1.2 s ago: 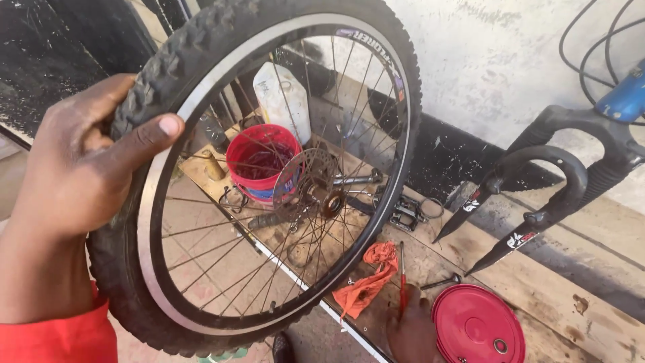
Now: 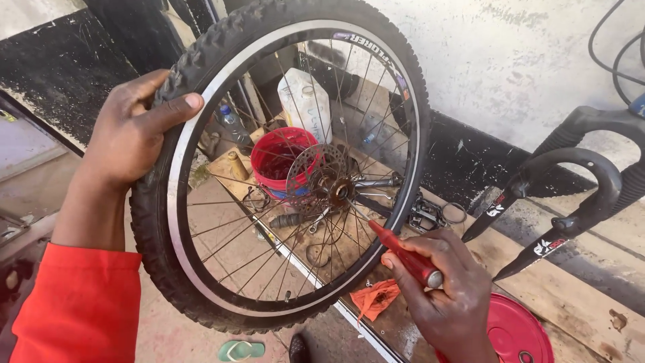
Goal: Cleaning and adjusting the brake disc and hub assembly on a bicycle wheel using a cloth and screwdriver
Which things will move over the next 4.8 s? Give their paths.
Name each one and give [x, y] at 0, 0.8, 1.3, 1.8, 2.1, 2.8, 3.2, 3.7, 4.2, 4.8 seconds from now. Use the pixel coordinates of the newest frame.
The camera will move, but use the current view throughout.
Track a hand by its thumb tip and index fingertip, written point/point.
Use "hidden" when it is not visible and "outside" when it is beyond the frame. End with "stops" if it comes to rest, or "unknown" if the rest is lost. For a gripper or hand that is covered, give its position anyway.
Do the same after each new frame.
red-handled screwdriver: [388, 240] [374, 230] [360, 235] [366, 232] [372, 228] [373, 231] [370, 233] [374, 238] [379, 230] [404, 237]
left hand: [198, 99]/[202, 103] [198, 103]/[184, 120] [197, 100]/[198, 109] [195, 101]/[195, 110] [193, 101]/[202, 100] [196, 100]/[200, 103] [193, 102]/[201, 106] [197, 100]/[200, 105] [197, 101]/[202, 102] [190, 100]/[201, 97]
right hand: [389, 257]/[407, 242] [368, 245]/[381, 232] [351, 249]/[362, 235] [362, 245]/[369, 236] [368, 244]/[380, 233] [369, 244]/[381, 236] [365, 248]/[377, 236] [369, 255]/[383, 245] [378, 249]/[388, 237] [421, 252]/[429, 245]

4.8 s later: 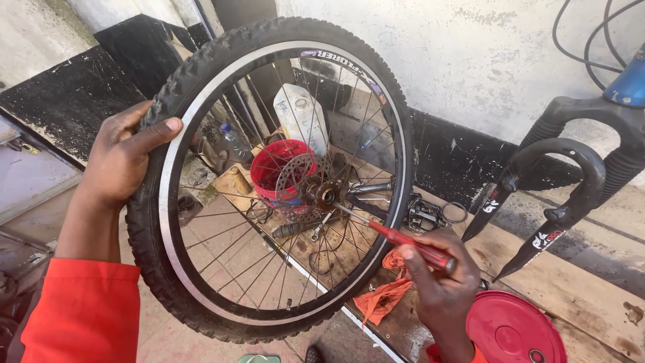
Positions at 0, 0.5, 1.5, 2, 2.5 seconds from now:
bicycle wheel with brake disc: [277, 184] [277, 179] [302, 163] stops
red-handled screwdriver: [392, 236] [439, 250] [398, 239] [382, 237] [357, 222]
left hand: [178, 121]/[189, 117] [168, 121]/[180, 122] [198, 104]/[209, 103] stops
right hand: [408, 250]/[415, 242] [482, 269]/[476, 278] [400, 264]/[419, 259] [374, 253]/[389, 248] [351, 237]/[359, 234]

